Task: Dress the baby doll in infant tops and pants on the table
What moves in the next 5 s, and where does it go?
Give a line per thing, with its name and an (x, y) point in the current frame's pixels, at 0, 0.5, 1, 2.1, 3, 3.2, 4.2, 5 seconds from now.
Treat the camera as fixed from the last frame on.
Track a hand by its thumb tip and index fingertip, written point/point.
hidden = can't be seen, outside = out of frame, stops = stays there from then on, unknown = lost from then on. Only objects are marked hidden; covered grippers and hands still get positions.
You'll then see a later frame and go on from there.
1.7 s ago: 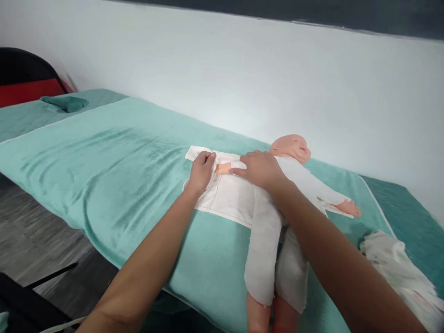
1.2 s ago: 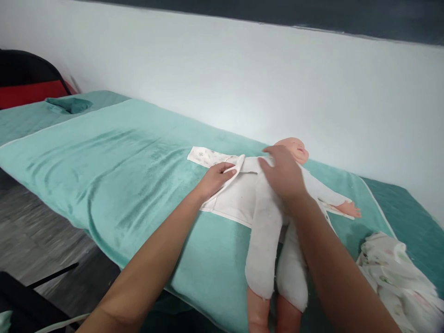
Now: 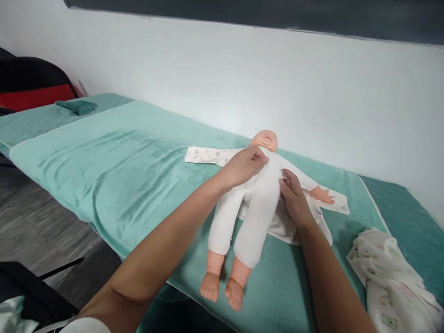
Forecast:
baby doll with white cloth body: (261, 185) (259, 186) (260, 185) (245, 180) (252, 184) (249, 187) stops
white printed infant top: (244, 178) (244, 179) (243, 189) (278, 192) (271, 178) (263, 174) (259, 177) (252, 178)
left hand: (266, 158)/(262, 165) (220, 189)/(221, 202) (267, 170)/(268, 161) (283, 168)/(287, 169) (275, 146)/(279, 145) (275, 147)/(273, 145) (257, 153)/(262, 147) (213, 203)/(212, 200)
right hand: (279, 179)/(280, 169) (281, 177)/(281, 171) (318, 184)/(321, 182) (335, 182)/(338, 194) (270, 196)/(273, 183) (275, 192)/(264, 186) (277, 199)/(280, 210) (274, 218)/(280, 206)

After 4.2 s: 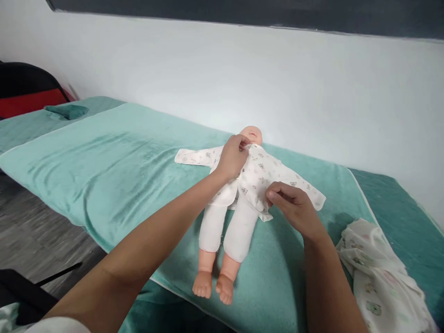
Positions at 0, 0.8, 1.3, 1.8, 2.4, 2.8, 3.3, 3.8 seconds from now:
left hand: (245, 150)/(250, 144) (205, 201)/(204, 199) (197, 199)/(196, 202) (199, 200)/(200, 191) (196, 201)/(201, 193) (196, 202)/(202, 195) (191, 186)/(194, 175) (192, 167)/(191, 156)
right hand: (263, 194)/(266, 205) (263, 213)/(270, 201) (270, 219)/(273, 213) (269, 223)/(270, 204) (277, 226)/(273, 208) (273, 228)/(271, 209) (279, 226)/(274, 211) (276, 224)/(277, 210)

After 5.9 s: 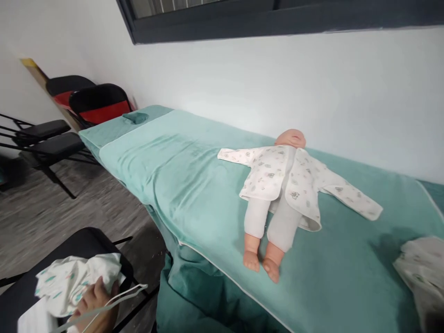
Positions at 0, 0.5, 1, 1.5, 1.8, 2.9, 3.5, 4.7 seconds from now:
white printed infant pants: (425, 277) (423, 274) (423, 273) (306, 213) (276, 220) (273, 225) (316, 166) (279, 219)

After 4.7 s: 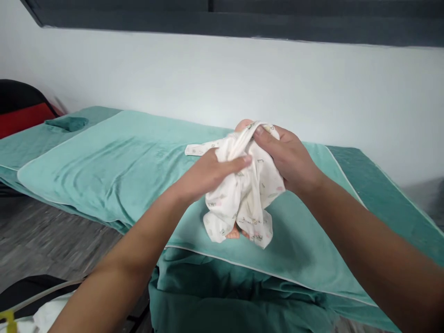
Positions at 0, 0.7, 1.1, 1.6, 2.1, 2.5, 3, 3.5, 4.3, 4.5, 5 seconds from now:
white printed infant pants: (243, 185) (238, 183) (243, 189) (241, 187) (249, 242) (252, 266) (248, 239) (252, 221) (242, 196) (240, 198) (235, 196)
left hand: (252, 161)/(248, 154) (237, 151)/(239, 154) (249, 170)/(254, 160) (245, 171)/(250, 164) (251, 218)/(253, 212) (245, 249)/(252, 242) (253, 216)/(255, 216) (254, 189)/(258, 184) (245, 167)/(245, 162) (238, 173)/(235, 167) (236, 172)/(233, 168)

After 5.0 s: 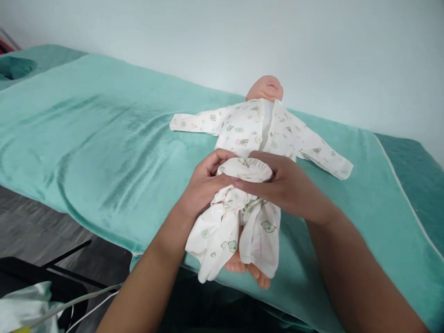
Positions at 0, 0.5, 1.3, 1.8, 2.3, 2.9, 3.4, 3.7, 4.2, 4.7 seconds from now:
white printed infant pants: (236, 217) (240, 213) (247, 211) (265, 252) (263, 263) (243, 248) (228, 221) (231, 212) (229, 210) (227, 206)
left hand: (243, 173)/(238, 162) (250, 176)/(244, 172) (250, 175)/(250, 176) (262, 246)/(268, 237) (232, 285)/(237, 261) (213, 245)/(217, 232) (211, 154)/(202, 180) (219, 142)/(209, 162) (209, 190)/(204, 203) (205, 159)/(202, 168)
right hand: (235, 178)/(242, 180) (256, 179)/(251, 170) (251, 181)/(247, 175) (249, 201)/(247, 204) (253, 213)/(250, 216) (256, 204)/(244, 209) (236, 199)/(244, 198) (245, 183)/(249, 186) (248, 182)/(251, 183) (245, 184)/(239, 171)

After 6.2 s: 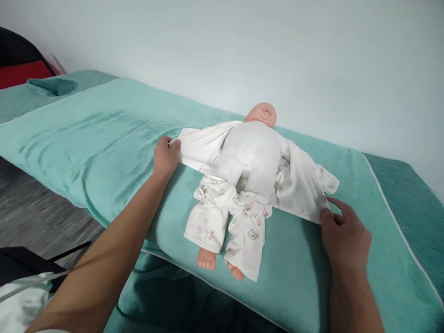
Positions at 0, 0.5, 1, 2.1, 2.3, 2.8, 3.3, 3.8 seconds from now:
white printed infant top: (290, 176) (293, 165) stops
white printed infant pants: (229, 217) (228, 219) (230, 224) (233, 202) stops
left hand: (179, 141)/(177, 145) (218, 167)/(216, 167) (210, 191)/(212, 189) (221, 151)/(219, 151) (220, 153)/(218, 156) (224, 183)/(229, 172) unknown
right hand: (325, 208)/(327, 196) (262, 201)/(260, 201) (259, 213)/(269, 205) (274, 166)/(281, 177) (269, 176)/(276, 189) (260, 194)/(256, 195) (256, 192)/(251, 194) (257, 192)/(256, 194)

